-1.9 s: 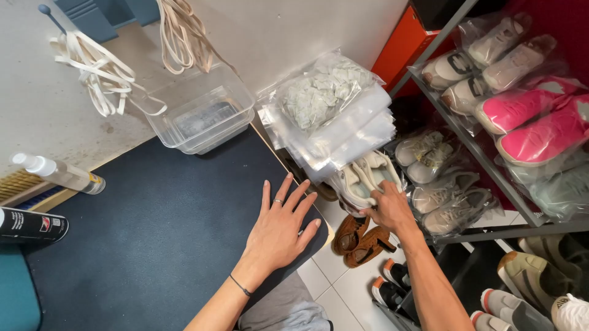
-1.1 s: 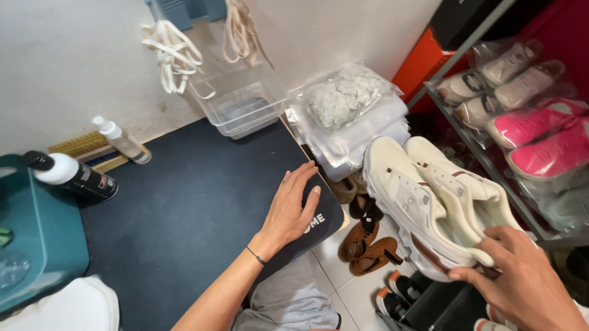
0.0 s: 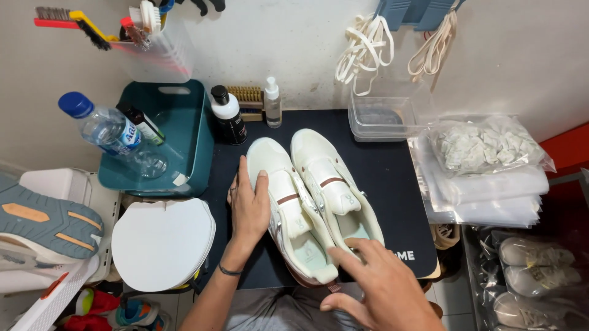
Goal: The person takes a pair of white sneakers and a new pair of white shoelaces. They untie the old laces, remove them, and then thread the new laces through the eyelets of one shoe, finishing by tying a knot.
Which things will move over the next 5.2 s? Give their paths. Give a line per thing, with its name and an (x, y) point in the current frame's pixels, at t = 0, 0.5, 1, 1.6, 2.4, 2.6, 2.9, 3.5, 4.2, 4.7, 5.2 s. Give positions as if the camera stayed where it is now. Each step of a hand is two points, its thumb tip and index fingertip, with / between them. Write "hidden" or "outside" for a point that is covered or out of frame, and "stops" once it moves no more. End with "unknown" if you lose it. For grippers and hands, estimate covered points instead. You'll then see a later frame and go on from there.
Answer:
white sneaker with brown trim (left shoe): (285, 208) (284, 183) (284, 183) (284, 183) (284, 183) (284, 183) (284, 183) (284, 183) (276, 215) (273, 220) (278, 227)
white sneaker with brown trim (right shoe): (335, 191) (337, 195) (364, 194) (351, 188) (344, 182) (344, 182) (341, 179) (346, 184) (340, 187) stops
left hand: (261, 174)/(242, 158) (309, 186)/(320, 152) (366, 231)/(353, 181) (347, 222)/(352, 194) (346, 212)/(347, 207) (346, 212)/(346, 205) (342, 210)/(347, 201) (337, 230)/(325, 183) (278, 244)/(265, 218) (267, 220)/(251, 210) (254, 204)/(238, 189)
right hand: (318, 304)/(331, 251) (363, 203)/(355, 183) (386, 192)/(376, 184) (373, 190)/(371, 175) (374, 222)/(382, 204) (378, 222)/(391, 179) (362, 212)/(362, 164) (380, 196)/(372, 172) (364, 197)/(365, 177) (317, 305)/(319, 296) (282, 288)/(313, 292)

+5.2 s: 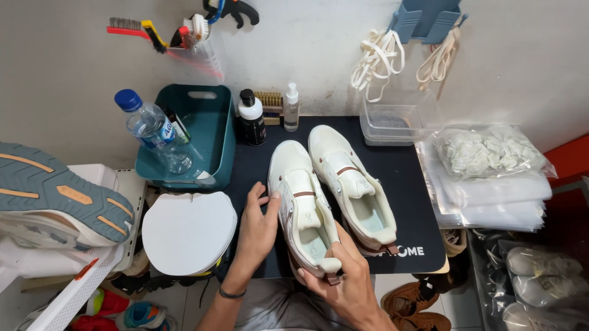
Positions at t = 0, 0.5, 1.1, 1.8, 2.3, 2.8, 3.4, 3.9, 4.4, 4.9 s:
white sneaker with brown trim (left shoe): (302, 207) (421, 177) (575, 283) (493, 241) (481, 230) (480, 227) hidden hidden hidden hidden
white sneaker with brown trim (right shoe): (351, 187) (351, 187) (351, 187) (351, 187) (351, 187) (351, 187) (351, 187) (342, 199) (313, 190) (295, 191)
left hand: (275, 194)/(258, 183) (376, 165)/(348, 136) (483, 261)/(487, 232) (481, 263)/(482, 248) (486, 244)/(488, 233) (488, 244)/(487, 233) (491, 247)/(489, 259) (310, 202)/(299, 195) (291, 186)/(290, 176) (270, 187)/(272, 172)
right hand: (302, 267)/(330, 272) (431, 276)/(490, 218) (543, 306)/outside (479, 247)/(509, 246) (469, 223)/(491, 221) (466, 223)/(476, 225) (490, 216)/(466, 224) (358, 217)/(355, 172) (332, 217)/(332, 177) (329, 202)/(319, 207)

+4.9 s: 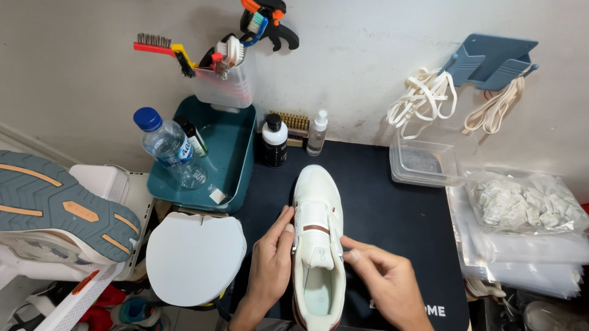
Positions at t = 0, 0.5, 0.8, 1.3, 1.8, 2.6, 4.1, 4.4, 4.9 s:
white sneaker with brown trim (right shoe): (318, 244) (317, 243) (333, 245) stops
white shoelace: (423, 101) (423, 101) (423, 101) (427, 91) (435, 66) (461, 74) (385, 209) (380, 191) (392, 211)
white shoelace: (423, 101) (423, 101) (423, 101) (427, 91) (435, 66) (461, 74) (393, 210) (402, 193) (413, 213)
left hand: (288, 227)/(292, 208) (299, 215)/(300, 194) (340, 173)/(351, 158) (422, 75)/(436, 52) (441, 89)/(437, 41) (464, 39)/(477, 34) (377, 194)/(373, 197) (359, 165)/(355, 171) (348, 167)/(343, 156)
right hand: (352, 255)/(339, 257) (342, 230)/(337, 214) (413, 155)/(406, 161) (468, 63)/(462, 66) (475, 13)/(456, 15) (458, 85)/(462, 86) (439, 230)/(430, 229) (495, 220)/(479, 222) (527, 218)/(514, 219)

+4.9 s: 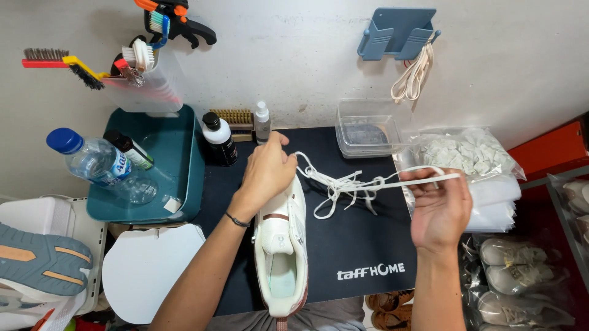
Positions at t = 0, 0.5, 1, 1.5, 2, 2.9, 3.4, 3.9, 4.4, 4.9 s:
white shoelace: (342, 188) (349, 205) (357, 203) (353, 192) (310, 161) (321, 175) (325, 182) (356, 202) (370, 202) (339, 192)
white shoelace: (361, 186) (364, 199) (367, 201) (373, 186) (349, 168) (324, 185) (338, 181) (382, 188) (383, 183) (393, 192)
left hand: (291, 155)/(287, 144) (339, 179)/(334, 187) (305, 152)/(310, 136) (333, 193)/(335, 182) (283, 120)/(285, 117) (316, 139)/(318, 130) (293, 126)/(295, 118) (306, 174)/(297, 163) (351, 216)/(340, 203) (286, 153)/(278, 166)
right hand: (447, 172)/(436, 176) (431, 163)/(421, 168) (459, 163)/(439, 175) (478, 167)/(461, 162) (440, 189)/(429, 183) (364, 172)/(354, 181) (367, 165)/(352, 169) (498, 159)/(475, 154) (482, 138)/(464, 139) (575, 160)/(560, 154)

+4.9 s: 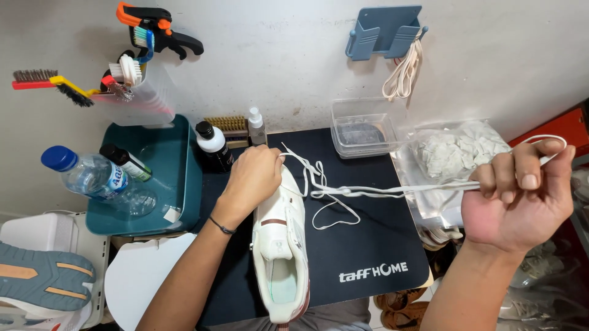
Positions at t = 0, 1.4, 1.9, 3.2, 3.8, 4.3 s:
white shoelace: (329, 195) (346, 213) (334, 213) stops
white shoelace: (387, 191) (365, 180) (327, 158) (358, 189) (310, 119) (338, 168)
left hand: (280, 157)/(273, 170) (347, 162)/(356, 173) (316, 123)/(350, 140) (364, 187)/(353, 195) (143, 87)/(173, 101) (257, 145)/(252, 142)
right hand: (568, 151)/(551, 146) (403, 147)/(385, 158) (368, 174)/(355, 163) (371, 171)/(374, 192) (421, 137)/(421, 167) (414, 141)/(409, 173)

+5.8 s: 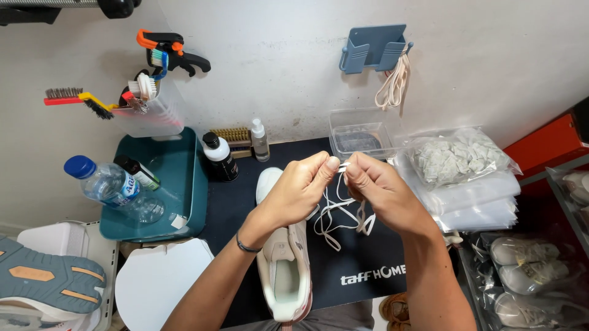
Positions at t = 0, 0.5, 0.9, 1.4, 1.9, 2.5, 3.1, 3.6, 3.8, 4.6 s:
white shoelace: (350, 184) (345, 142) (347, 147) (334, 157) (339, 50) (339, 85) (332, 96) stops
left hand: (334, 159)/(330, 183) (355, 169)/(349, 186) (305, 138)/(316, 166) (330, 141)/(328, 164) (329, 46)/(338, 63) (324, 79)/(333, 100) (312, 98)/(318, 100) (280, 154)/(289, 147) (253, 211)/(257, 199) (258, 213)/(260, 198)
right hand: (346, 163)/(349, 190) (374, 112)/(361, 140) (391, 146)/(385, 161) (333, 159)/(313, 154) (346, 39)/(346, 43) (343, 89)/(345, 87) (359, 108)/(348, 99) (375, 129)/(364, 127) (327, 183)/(316, 183) (292, 205)/(293, 190)

